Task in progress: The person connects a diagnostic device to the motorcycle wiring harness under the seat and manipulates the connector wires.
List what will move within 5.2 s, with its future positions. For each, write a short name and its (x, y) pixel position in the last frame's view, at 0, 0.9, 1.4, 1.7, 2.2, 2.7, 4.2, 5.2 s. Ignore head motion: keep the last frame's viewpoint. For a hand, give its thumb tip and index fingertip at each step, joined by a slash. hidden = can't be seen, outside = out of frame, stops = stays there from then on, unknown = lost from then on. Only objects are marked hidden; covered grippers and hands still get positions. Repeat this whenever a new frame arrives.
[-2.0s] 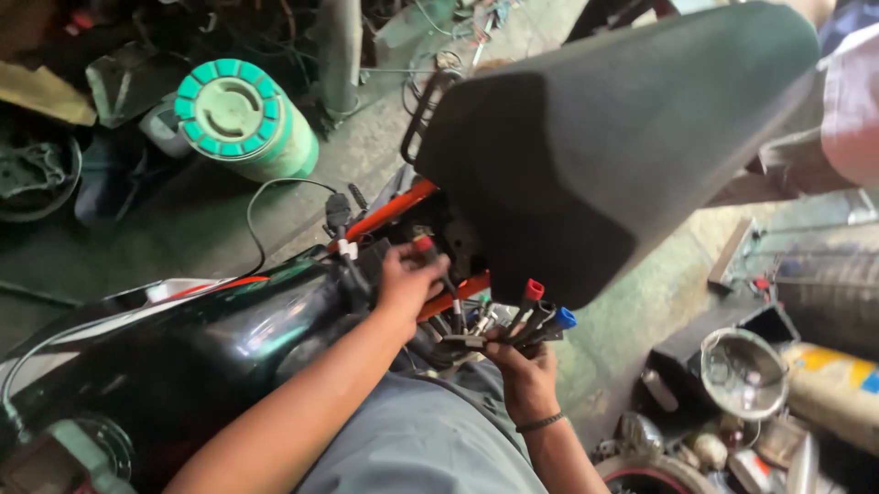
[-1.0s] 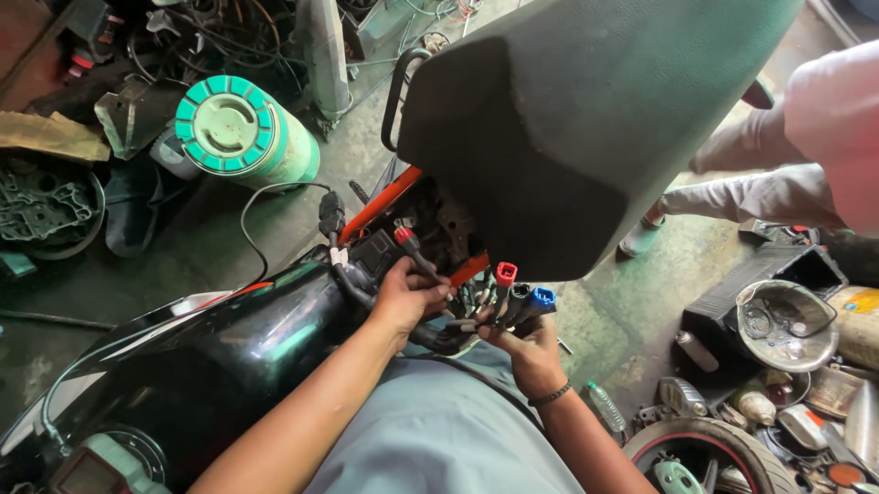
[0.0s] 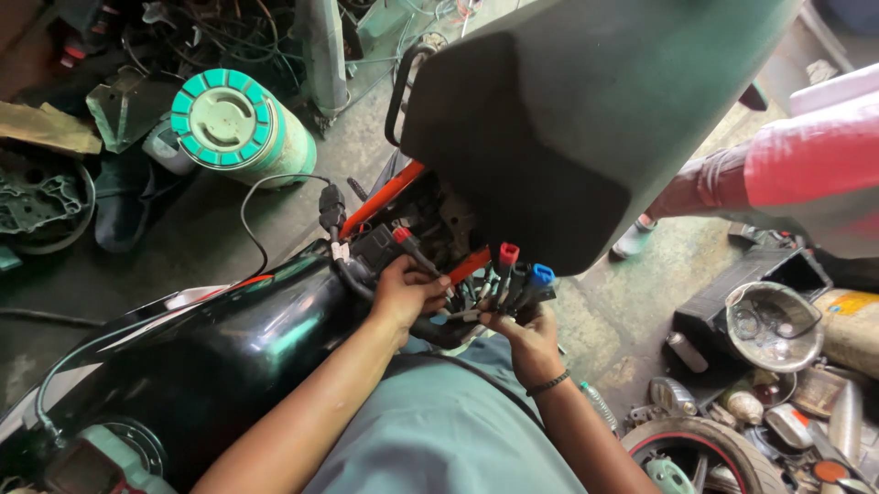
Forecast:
red handheld diagnostic scanner: (104, 467) (104, 467) (104, 467) (104, 467) (104, 467) (104, 467) outside outside
adapter cable bundle with red and blue plugs: (475, 302) hidden hidden (482, 246) (450, 272) (449, 272) (461, 273) (456, 266)
black scanner cable with OBD plug: (258, 255) (258, 255) (258, 255) (258, 255) (258, 255) (258, 255) (260, 327) (234, 324)
left hand: (446, 280)/(432, 274) (456, 263)/(455, 262) (152, 400)/(150, 385) (252, 383)/(248, 371) (418, 285)/(422, 274) (391, 323)/(393, 306) (111, 450)/(107, 449) (64, 483)/(59, 463)
right hand: (488, 318)/(492, 303) (447, 268)/(421, 219) (444, 238)/(447, 219) (429, 236)/(446, 227) (449, 256)/(433, 248) (460, 226)/(445, 253) (461, 244)/(459, 239) (424, 255)/(426, 246)

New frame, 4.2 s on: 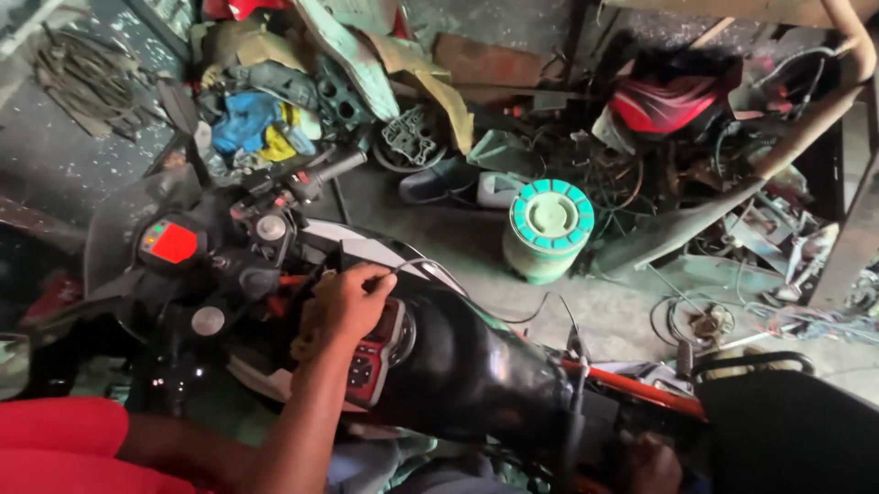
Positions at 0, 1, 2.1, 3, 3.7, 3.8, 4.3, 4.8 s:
red handheld diagnostic scanner: (374, 350) (377, 329) (384, 326) (394, 326) (388, 329) (388, 326) (414, 336) (426, 334)
adapter cable bundle with red and blue plugs: (625, 460) (646, 458) (644, 460) (645, 454) (641, 460) (637, 455) (657, 468) (649, 457)
left hand: (393, 278)/(388, 273) (360, 261)/(366, 248) (370, 251)/(373, 254) (383, 251)/(372, 249) (375, 254)/(370, 258) (376, 253)/(369, 258) (392, 259)/(399, 243) (404, 267)/(409, 241)
right hand: (656, 447)/(651, 439) (632, 420)/(639, 416) (662, 421)/(643, 425) (653, 421)/(637, 423) (648, 421)/(631, 424) (645, 418)/(628, 422) (668, 434)/(647, 438) (662, 423)/(641, 429)

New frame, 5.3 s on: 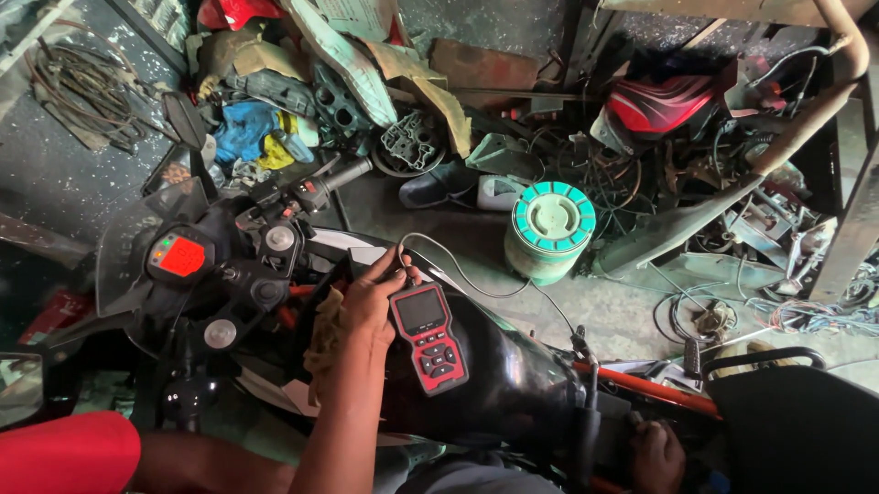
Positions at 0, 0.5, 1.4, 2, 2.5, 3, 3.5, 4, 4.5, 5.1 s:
red handheld diagnostic scanner: (429, 338) (434, 340) (419, 330) (419, 339) (418, 344) (424, 339) (430, 339) (430, 337) (440, 299) (445, 269)
adapter cable bundle with red and blue plugs: (651, 450) (657, 455) (646, 454) (640, 462) (638, 464) (637, 461) (640, 454) (644, 455) (648, 450) (639, 443)
black scanner cable with OBD plug: (492, 294) (495, 293) (488, 289) (490, 307) (490, 318) (495, 317) (505, 314) (511, 314) (512, 297) (518, 286)
left hand: (405, 273)/(405, 245) (407, 273)/(406, 253) (395, 269)/(394, 249) (398, 273)/(402, 252) (399, 272)/(404, 261) (395, 267)/(408, 262) (424, 262)/(426, 265) (429, 266)/(422, 267) (442, 226)/(438, 258) (439, 210)/(446, 234)
right hand: (658, 416)/(640, 423) (660, 421)/(644, 424) (642, 418)/(631, 420) (639, 424)/(627, 428) (637, 424)/(624, 429) (637, 420)/(623, 425) (637, 414)/(624, 419) stops

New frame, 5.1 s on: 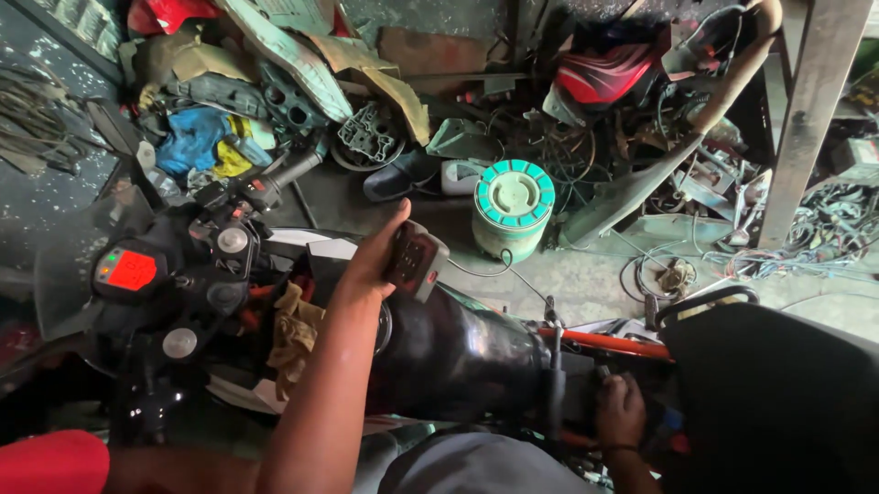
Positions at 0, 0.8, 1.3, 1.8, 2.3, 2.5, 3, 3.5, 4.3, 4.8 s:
red handheld diagnostic scanner: (415, 261) (593, 388) (604, 401) (594, 403) (591, 408) (591, 409) (588, 411) (592, 416) (599, 414) (603, 417)
adapter cable bundle with red and blue plugs: (615, 409) (662, 385) (724, 353) (724, 353) (724, 353) (724, 353) (724, 353) (724, 353) hidden hidden
black scanner cable with OBD plug: (489, 272) (581, 260) (604, 268) (603, 269) (591, 273) (591, 275) (598, 276) (610, 287) stops
left hand: (402, 203)/(412, 227) (634, 332)/(589, 329) (606, 314)/(634, 314) (588, 317)/(605, 304) (585, 325)/(594, 319) (586, 328)/(597, 326) (586, 330)/(599, 330) (590, 337)/(602, 325) (606, 336)/(621, 308) (618, 343)/(611, 321)
right hand: (618, 379)/(606, 383) (667, 364)/(609, 359) (679, 358)/(585, 361) (664, 358)/(577, 355) (657, 367)/(581, 366) (655, 368)/(579, 369) (650, 370)/(577, 369) (621, 349)/(608, 338) (635, 326)/(628, 326) (635, 326)/(624, 329)

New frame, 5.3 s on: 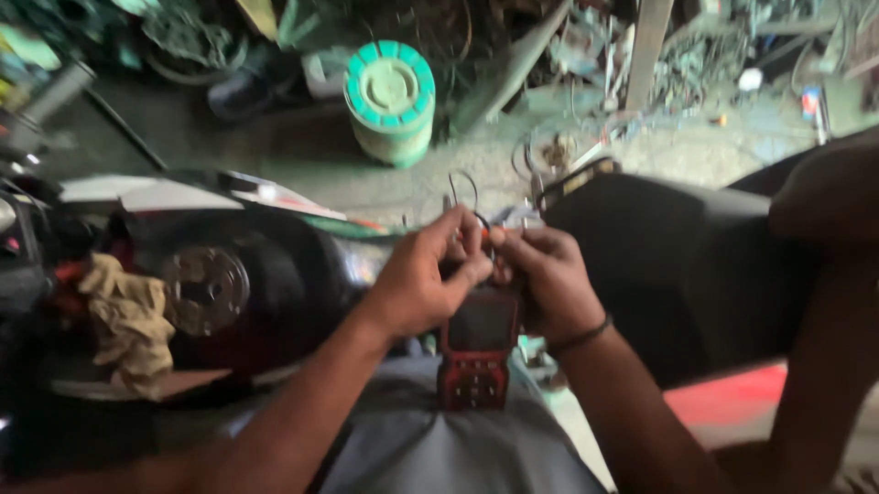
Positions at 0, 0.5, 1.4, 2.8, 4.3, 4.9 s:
red handheld diagnostic scanner: (479, 346) (494, 361) (491, 348) (432, 331) (245, 307) (242, 290)
black scanner cable with OBD plug: (470, 206) (477, 212) (454, 211) (435, 207) (396, 162) (358, 177)
left hand: (487, 265)/(474, 252) (506, 277)/(510, 270) (496, 268)/(492, 261) (415, 267)/(411, 265) (190, 265)/(188, 257) (188, 240)/(179, 230)
right hand: (499, 233)/(491, 247) (505, 254)/(500, 264) (542, 283)/(512, 274) (507, 293)/(507, 291) (522, 188)/(521, 160) (518, 122)/(508, 157)

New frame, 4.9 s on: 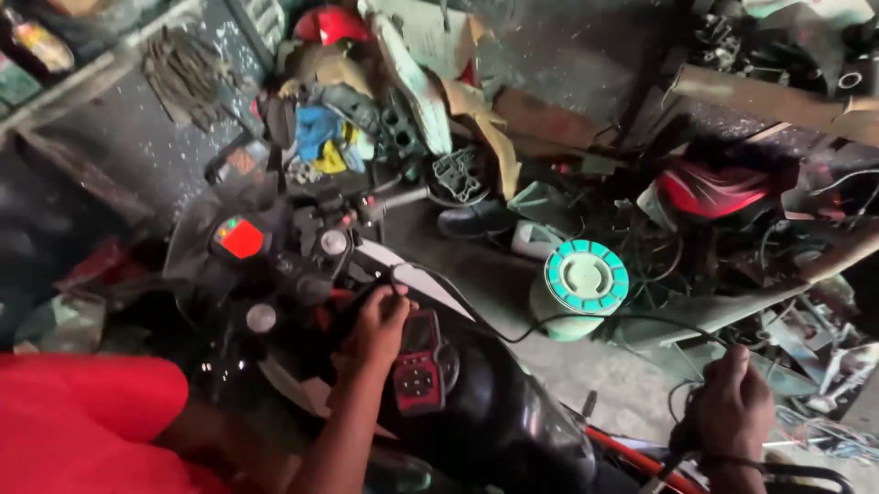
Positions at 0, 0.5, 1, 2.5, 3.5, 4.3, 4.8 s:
red handheld diagnostic scanner: (418, 361) (410, 359) (402, 357) (397, 362) (398, 362) (399, 361) (406, 357)
black scanner cable with OBD plug: (556, 322) (543, 308) (539, 296) (527, 285) (510, 311) (502, 317) (507, 310)
left hand: (406, 305)/(403, 295) (398, 300)/(398, 290) (392, 299)/(392, 289) (386, 302)/(388, 293) (386, 303)/(388, 292) (392, 300)/(392, 289) (395, 298)/(397, 287)
right hand: (736, 349)/(709, 374) (730, 343)/(705, 369) (695, 353)/(668, 338) (661, 349)/(653, 334) (656, 346)/(642, 339) (639, 368)/(603, 355) (651, 370)/(612, 341)

